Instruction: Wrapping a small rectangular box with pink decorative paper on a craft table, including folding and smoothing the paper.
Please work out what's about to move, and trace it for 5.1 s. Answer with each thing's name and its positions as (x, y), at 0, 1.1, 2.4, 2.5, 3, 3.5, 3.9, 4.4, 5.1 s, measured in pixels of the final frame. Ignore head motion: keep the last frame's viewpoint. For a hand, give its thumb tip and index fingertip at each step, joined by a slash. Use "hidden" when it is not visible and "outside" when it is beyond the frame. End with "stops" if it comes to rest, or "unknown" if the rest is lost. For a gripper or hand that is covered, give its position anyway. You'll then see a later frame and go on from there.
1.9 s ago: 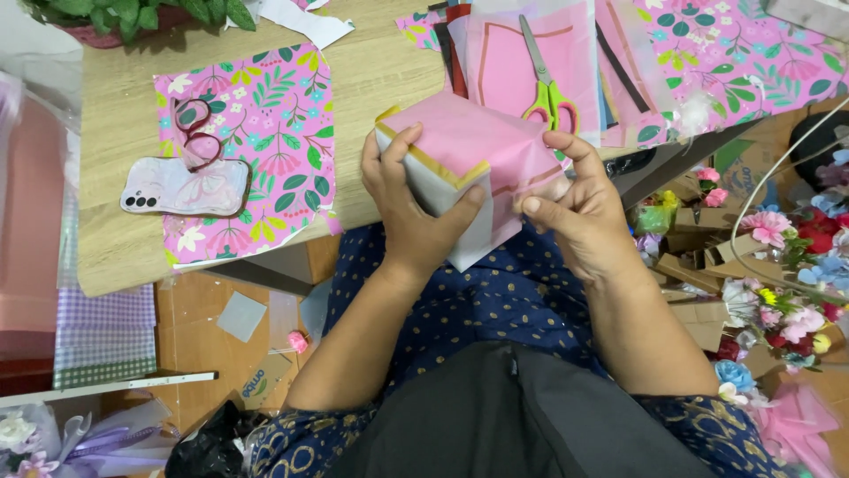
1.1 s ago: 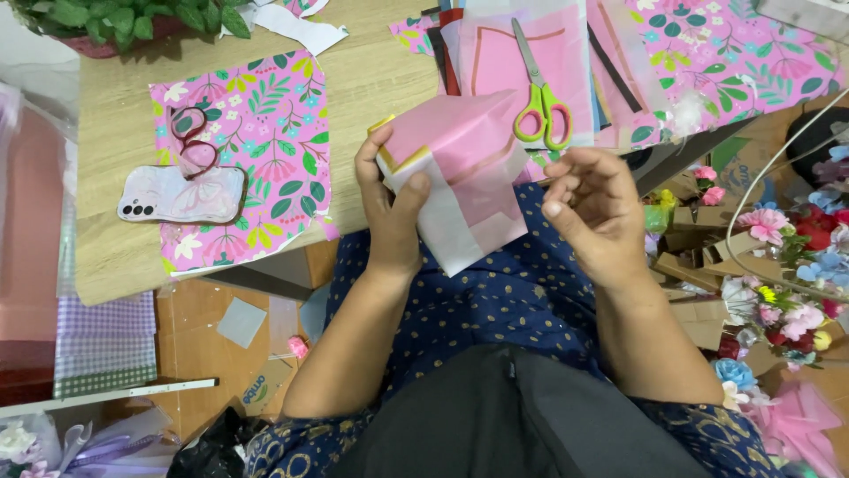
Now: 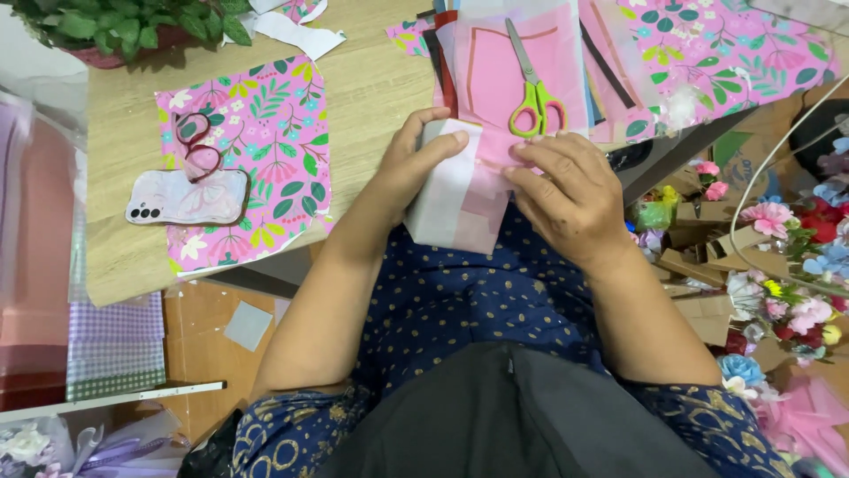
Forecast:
small box wrapped in pink and white paper: (462, 183) (459, 178) (461, 202) (463, 207) (477, 193) (472, 166) (473, 170) (482, 165) (466, 148)
left hand: (474, 141)/(456, 112) (444, 191)/(386, 182) (470, 197)/(479, 159) (465, 189)/(469, 167) (465, 167)/(456, 164) (420, 152)/(418, 164) (426, 166)/(424, 178) (445, 170)/(438, 178) (438, 171)/(435, 172)
right hand: (514, 173)/(508, 173) (480, 160)/(494, 138) (458, 200)/(465, 191) (465, 194)/(471, 186) (473, 175)/(487, 181) (582, 193)/(583, 200) (717, 85)/(723, 76) (686, 101)/(730, 68) (560, 355)/(587, 318)

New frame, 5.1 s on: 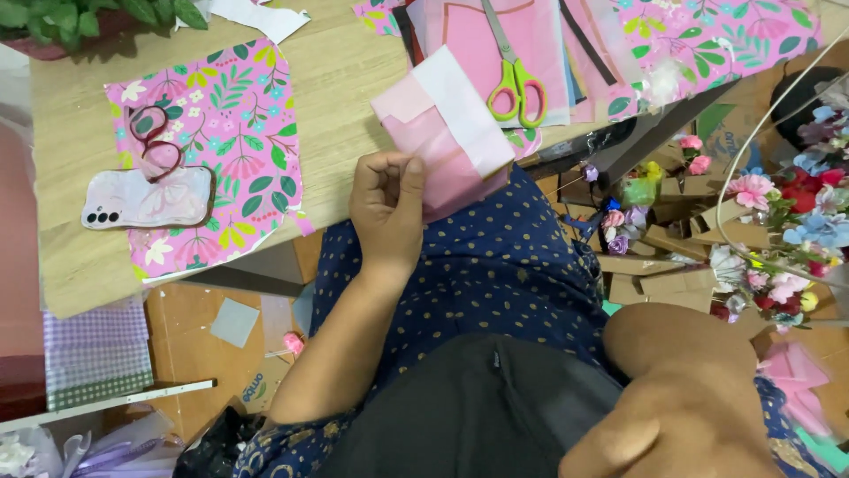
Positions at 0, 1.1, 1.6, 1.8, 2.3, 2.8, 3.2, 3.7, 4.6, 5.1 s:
small box wrapped in pink and white paper: (442, 134) (467, 140) (471, 144) (469, 143) (469, 143) stops
left hand: (413, 161)/(409, 161) (434, 154)/(435, 147) (437, 157)/(440, 153) (436, 157)/(439, 152) (437, 157)/(440, 153) (439, 157)/(442, 154) (438, 160)/(442, 157) (438, 160)/(442, 157) (440, 165)/(443, 160) (439, 166)/(443, 169)
right hand: (543, 360)/(571, 324) (461, 200)/(463, 184) (460, 202)/(468, 188) (462, 199)/(479, 193) (459, 201)/(485, 203) (461, 201)/(489, 202) (459, 202)/(473, 193) (458, 206)/(467, 196) (483, 190)/(482, 167) (486, 189)/(468, 190)

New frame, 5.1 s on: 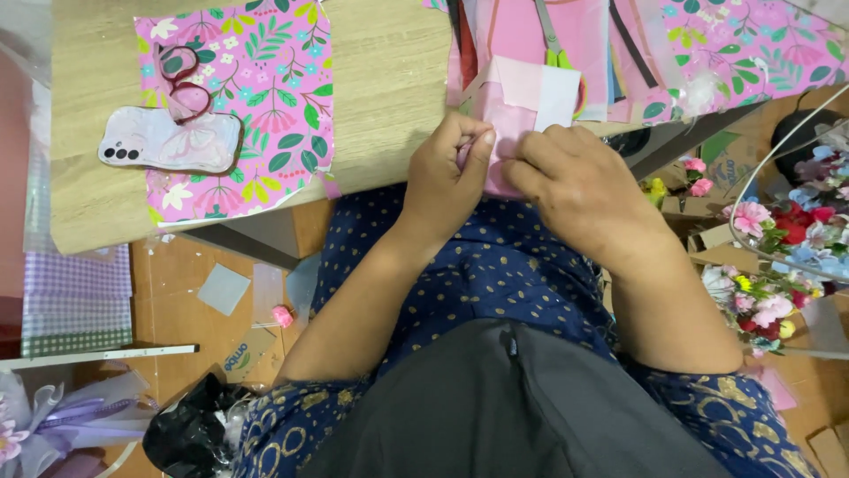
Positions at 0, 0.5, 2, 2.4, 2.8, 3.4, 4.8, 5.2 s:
left hand: (488, 140)/(489, 144) (489, 138)/(488, 135) (549, 168)/(546, 163) (547, 163)/(542, 158) (540, 162)/(549, 157) (543, 165)/(542, 164) (551, 168)/(540, 182) (537, 153)/(529, 168)
right hand: (529, 170)/(512, 168) (539, 184)/(542, 193) (598, 164)/(588, 160) (578, 170)/(565, 168) (572, 166)/(565, 170) (581, 167)/(576, 178) (565, 202)/(559, 206) (682, 115)/(680, 134)

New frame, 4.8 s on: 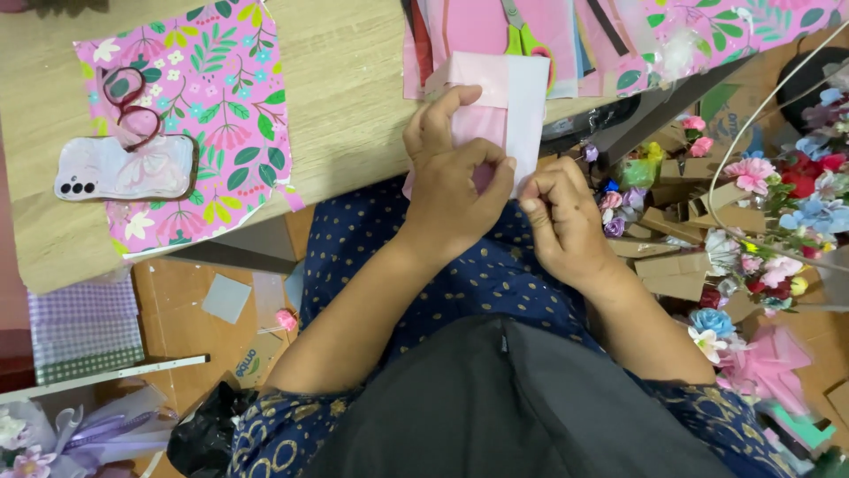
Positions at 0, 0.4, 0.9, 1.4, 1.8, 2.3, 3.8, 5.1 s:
small box wrapped in pink and white paper: (488, 125) (476, 111) (476, 109) (476, 105) (478, 94) (463, 153) stops
left hand: (509, 161)/(500, 176) (492, 146)/(486, 163) (491, 146)/(486, 159) (490, 141)/(481, 148) (482, 166)/(486, 119) (445, 143)/(414, 90) (460, 141)/(493, 141) (479, 145)/(487, 149)
right hand: (528, 195)/(525, 198) (651, 85)/(650, 107) (686, 61)/(707, 63) (655, 94)/(667, 88) (496, 162)/(517, 106) (502, 147)/(528, 92) (527, 114)/(525, 112) (522, 85)/(524, 94)

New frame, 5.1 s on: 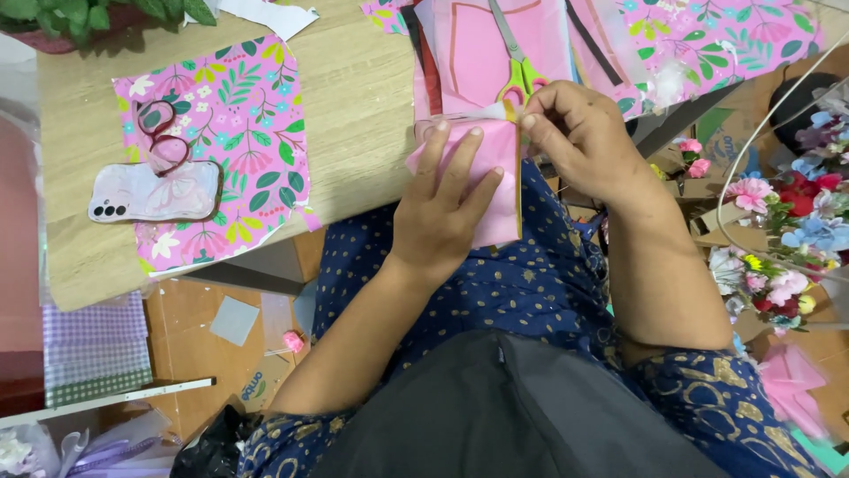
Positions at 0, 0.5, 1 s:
left hand: (487, 170)/(494, 174) (501, 175)/(502, 184) (467, 161)/(499, 167)
right hand: (524, 116)/(527, 123) (762, 12)/(760, 17) (669, 104)/(662, 117)

